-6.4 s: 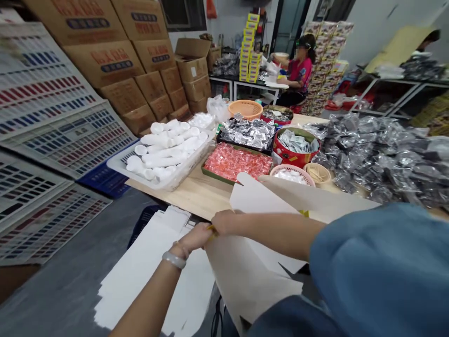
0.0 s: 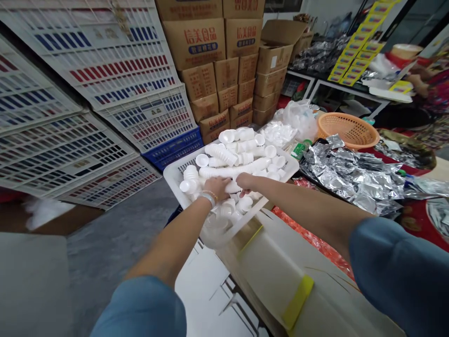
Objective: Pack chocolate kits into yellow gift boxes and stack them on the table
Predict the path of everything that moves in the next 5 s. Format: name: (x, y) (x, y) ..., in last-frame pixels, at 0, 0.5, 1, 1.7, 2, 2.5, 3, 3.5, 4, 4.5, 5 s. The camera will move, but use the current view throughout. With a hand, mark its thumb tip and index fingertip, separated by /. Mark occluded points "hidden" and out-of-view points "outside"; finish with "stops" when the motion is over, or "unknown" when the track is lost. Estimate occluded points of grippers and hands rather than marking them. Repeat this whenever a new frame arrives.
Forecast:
stack of small white cups: hidden (228, 185) (220, 184) outside outside outside outside outside outside outside outside
small white cup: hidden hidden hidden hidden hidden outside (290, 305) (253, 259) stops
small white cup: hidden hidden hidden hidden hidden hidden hidden outside (308, 327) stops
left hand: (230, 196)/(229, 180) (227, 193)/(222, 177) (226, 192)/(218, 184) outside outside outside outside outside outside outside outside
right hand: (237, 187)/(236, 189) (235, 181)/(235, 179) (227, 186)/(224, 177) outside/(285, 334) outside outside (282, 312)/(284, 317) outside outside outside outside

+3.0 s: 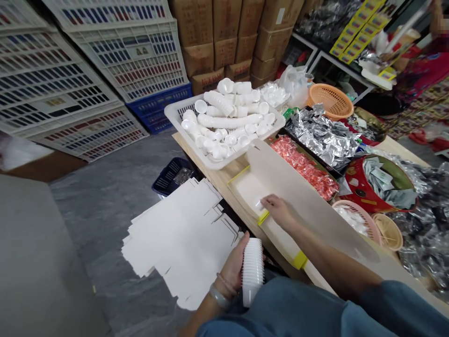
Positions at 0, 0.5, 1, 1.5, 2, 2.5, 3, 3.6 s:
stack of small white cups: (253, 271) (252, 271) (272, 291) (310, 306) (335, 328) outside outside outside
small white cup: (260, 205) (238, 186) (238, 186) (238, 186) (238, 186) (238, 186) (238, 186) hidden
small white cup: hidden (257, 242) (269, 221) stops
small white cup: hidden hidden hidden (316, 283) (315, 265) (319, 267) stops
small white cup: hidden hidden hidden hidden hidden outside (370, 312) (370, 312)
left hand: (248, 231)/(262, 247) (255, 237)/(267, 246) (274, 260)/(282, 269) (322, 280)/(322, 287) (334, 302)/(344, 318) outside outside outside
right hand: (255, 203)/(255, 208) (254, 233)/(254, 233) (273, 230)/(272, 230) (342, 297)/(332, 306) (321, 279)/(317, 277) outside outside outside

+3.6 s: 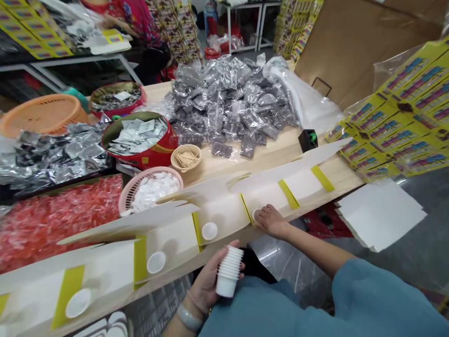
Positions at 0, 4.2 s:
left hand: (231, 247)/(238, 242) (54, 174)/(61, 177)

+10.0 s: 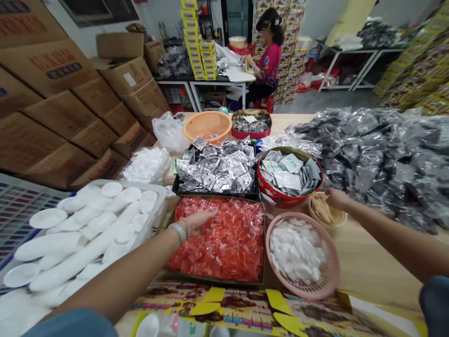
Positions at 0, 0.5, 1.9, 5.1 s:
left hand: (221, 213)/(219, 217) (223, 193)/(214, 204) (211, 176)/(213, 175) (227, 226)/(232, 210)
right hand: (328, 198)/(326, 200) (303, 246)/(300, 241) (290, 198)/(288, 199) unknown

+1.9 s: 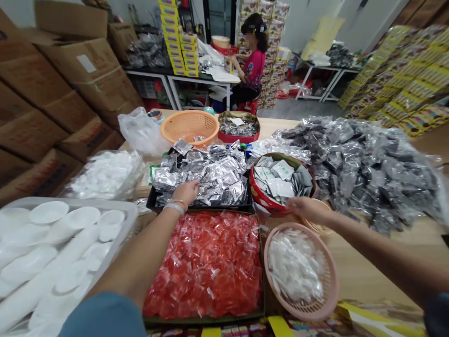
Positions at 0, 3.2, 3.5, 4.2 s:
left hand: (199, 187)/(200, 185) (223, 251)/(226, 228) (213, 240)/(216, 214) (186, 200)/(185, 187)

